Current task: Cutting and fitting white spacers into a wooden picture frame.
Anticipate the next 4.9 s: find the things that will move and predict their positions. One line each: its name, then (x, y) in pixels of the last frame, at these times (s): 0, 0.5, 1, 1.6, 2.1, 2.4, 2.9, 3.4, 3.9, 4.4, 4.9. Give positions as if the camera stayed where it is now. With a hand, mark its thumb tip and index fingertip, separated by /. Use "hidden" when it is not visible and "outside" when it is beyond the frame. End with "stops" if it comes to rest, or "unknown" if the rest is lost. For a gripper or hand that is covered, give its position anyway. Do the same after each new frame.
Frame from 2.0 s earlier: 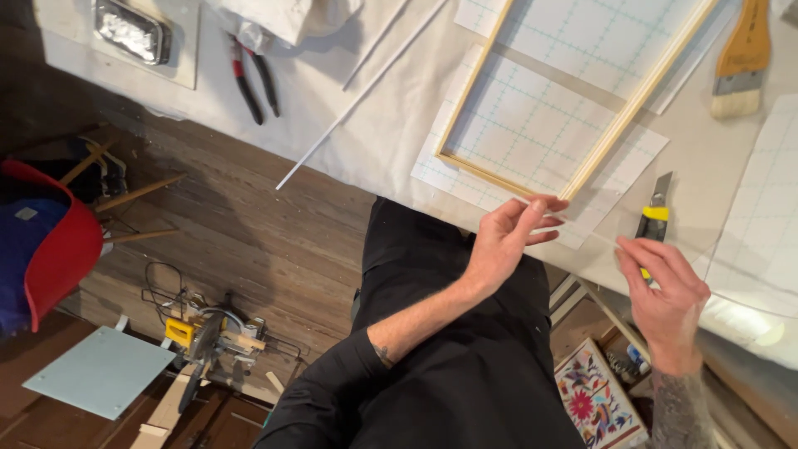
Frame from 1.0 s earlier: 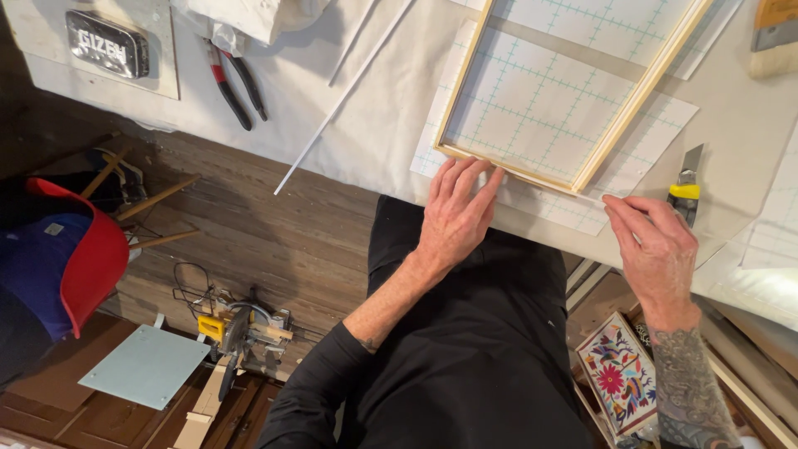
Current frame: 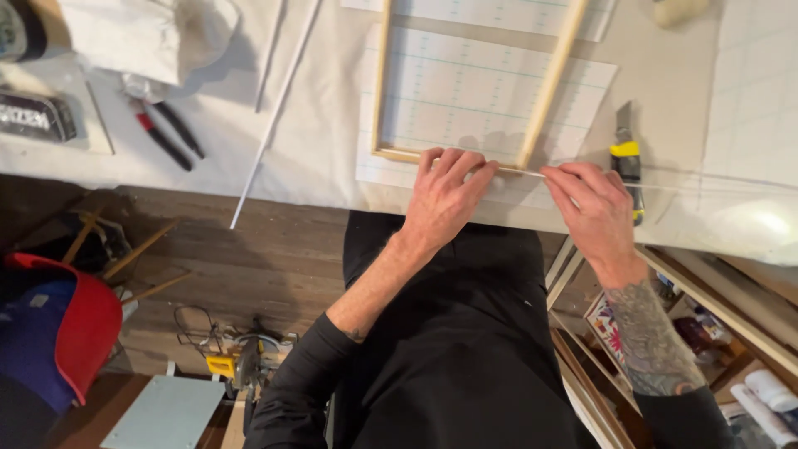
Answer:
yellow and black utility knife: (627, 165) (627, 165) (625, 177) (658, 275) (740, 335) (559, 314) (517, 256) stops
long white spacer strip: (611, 182) (633, 185) (647, 189) (635, 188) (634, 189) (637, 185) (632, 179) (628, 180) stops
left hand: (482, 182)/(492, 162) (494, 179)/(508, 167) (502, 177)/(506, 169) (494, 176)/(502, 173) (495, 177)/(502, 172) (498, 180)/(510, 171) (501, 177)/(517, 169) (493, 181)/(521, 168) stops
right hand: (550, 181)/(548, 167) (551, 187)/(555, 172) (620, 213)/(660, 201) (679, 309)/(686, 288) (762, 361)/(748, 353) (546, 283)/(584, 280) (505, 231)/(524, 217) stops

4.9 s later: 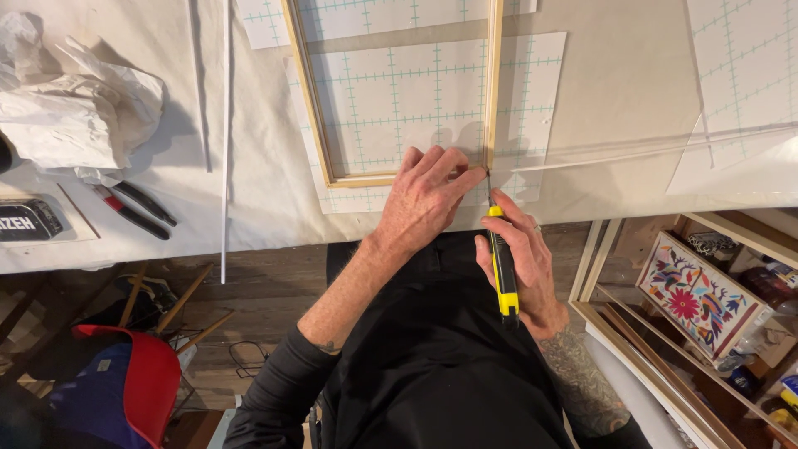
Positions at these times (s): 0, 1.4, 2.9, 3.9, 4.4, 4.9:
yellow and black utility knife: (501, 256) (534, 265) (550, 332) (549, 334) (548, 337) (522, 305)
long white spacer strip: (596, 158) (580, 160) (565, 187) (574, 186) (584, 192) (573, 181)
left hand: (461, 189)/(480, 173) (459, 189)/(472, 171) (431, 214)/(444, 197) (451, 217)/(473, 196) (461, 215)/(484, 193) (443, 214)/(455, 204)
right hand: (477, 237)/(491, 219) (496, 255)/(537, 223) (525, 328)/(542, 311) (525, 329)/(541, 317) (525, 330)/(541, 319) (507, 368)/(523, 285)

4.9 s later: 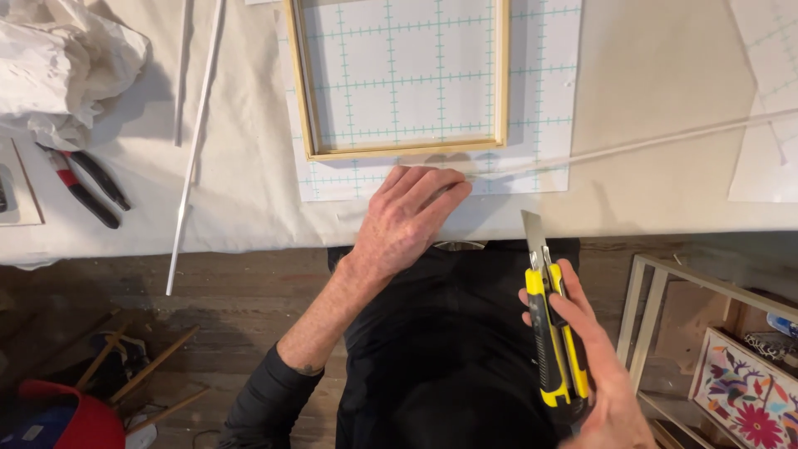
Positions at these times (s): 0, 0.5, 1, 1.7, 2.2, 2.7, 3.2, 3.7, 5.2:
yellow and black utility knife: (552, 322) (552, 285) (537, 286) (508, 271) (501, 268) (501, 269) (497, 271) (495, 272) (490, 270)
long white spacer strip: (617, 150) (600, 160) (585, 163) (588, 165) (589, 165) (597, 167) (603, 169) (609, 171) (612, 171)
left hand: (448, 202)/(464, 185) (453, 216)/(471, 188) (449, 241)/(460, 213) (460, 227)/(472, 194) (463, 225)/(474, 193) (463, 225)/(471, 194) (464, 227)/(473, 197) (461, 222)/(471, 202) (472, 206)/(470, 193)
right hand: (532, 419)/(553, 296) (534, 298)/(562, 254) (523, 299)/(543, 256) (498, 290)/(506, 239) (493, 287)/(502, 234) (495, 289)/(500, 230) (488, 293)/(499, 233) (487, 297)/(501, 234) (483, 293)/(495, 226)

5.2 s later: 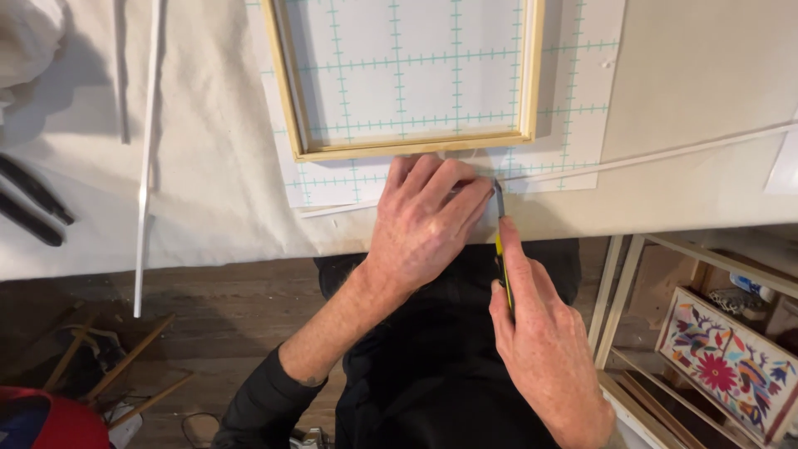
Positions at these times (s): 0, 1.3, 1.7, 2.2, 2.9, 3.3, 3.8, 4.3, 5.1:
yellow and black utility knife: (504, 267) (500, 265) (500, 266) (513, 280) (558, 338) (466, 392) (428, 405) hidden hidden
long white spacer strip: (642, 158) (637, 157) (640, 153) (686, 71) stops
short white spacer piece: hidden hidden hidden (389, 207) (422, 291) (371, 365) (367, 339) (368, 338) (380, 334)
thin brown adhesive backing strip: hidden hidden hidden hidden (442, 285) (386, 315) (372, 336) (371, 340) (380, 347)
left hand: (483, 198)/(483, 184) (481, 190)/(484, 177) (481, 192)/(484, 179) (482, 194)/(485, 178) (423, 306)/(431, 275) (376, 339)/(384, 308) (367, 354)/(369, 321) (367, 354)/(369, 321) (378, 349)/(383, 316)
right hand: (495, 291)/(509, 220) (491, 288)/(505, 221) (489, 289)/(505, 221) (496, 301)/(525, 234) (519, 307)/(519, 270) (421, 354)/(426, 329) (407, 354)/(373, 351) (401, 360)/(362, 354) (417, 369)/(365, 360)

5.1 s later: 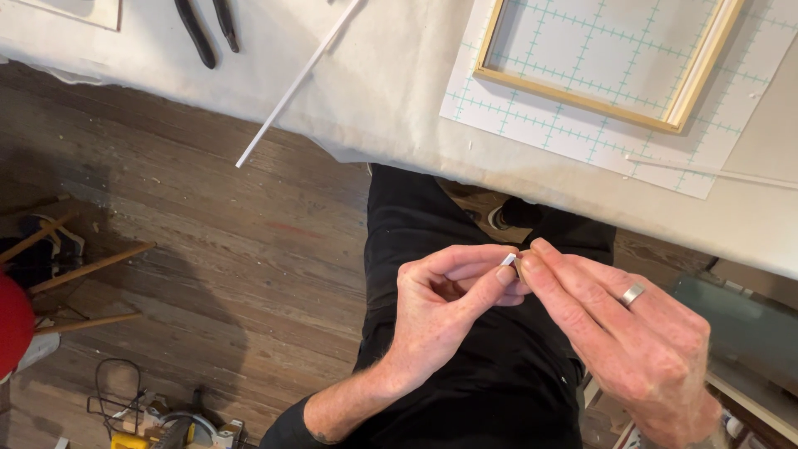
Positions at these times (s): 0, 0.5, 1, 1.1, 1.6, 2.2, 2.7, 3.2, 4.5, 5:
yellow and black utility knife: hidden hidden hidden (705, 334) (614, 331) (562, 314) (531, 304) (507, 295) hidden hidden
short white spacer piece: (506, 262) (503, 262) (503, 263) (504, 263) (503, 265) (475, 286) (409, 252) (400, 262) hidden hidden
thin brown adhesive backing strip: (519, 263) (517, 266) (514, 267) hidden hidden hidden (435, 290) (379, 269) hidden hidden
left hand: (503, 272)/(512, 249) (501, 272)/(509, 251) (501, 273)/(510, 251) (499, 273)/(510, 250) (497, 277)/(508, 254) (472, 300)/(456, 279) (430, 302)/(421, 289) (364, 273)/(362, 269) (280, 142)/(274, 137) (290, 144)/(292, 143)
right hand: (558, 286)/(534, 251) (544, 286)/(536, 249) (555, 292)/(531, 251) (556, 297)/(529, 254) (551, 275)/(554, 251) (498, 292)/(504, 275) (454, 289)/(452, 278) (460, 275)/(460, 267) unknown

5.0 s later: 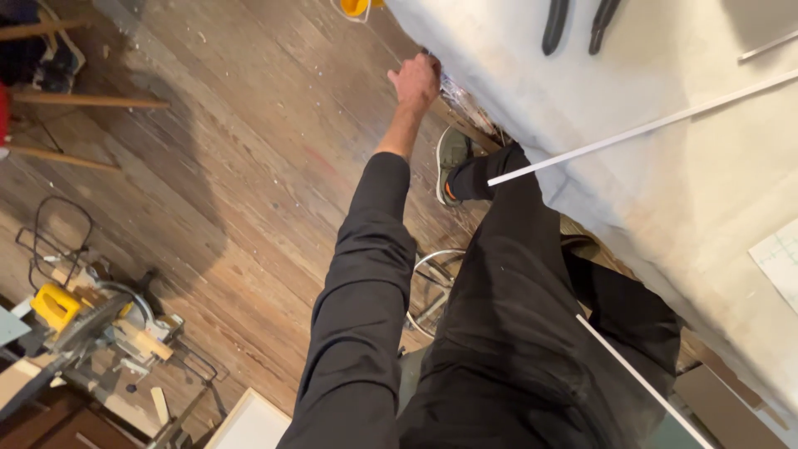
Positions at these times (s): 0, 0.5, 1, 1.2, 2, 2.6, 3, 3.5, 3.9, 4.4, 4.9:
left hand: (436, 68)/(436, 67) (441, 85)/(434, 80) outside outside outside outside outside outside outside (743, 322)/(752, 306) (754, 329)/(767, 308)

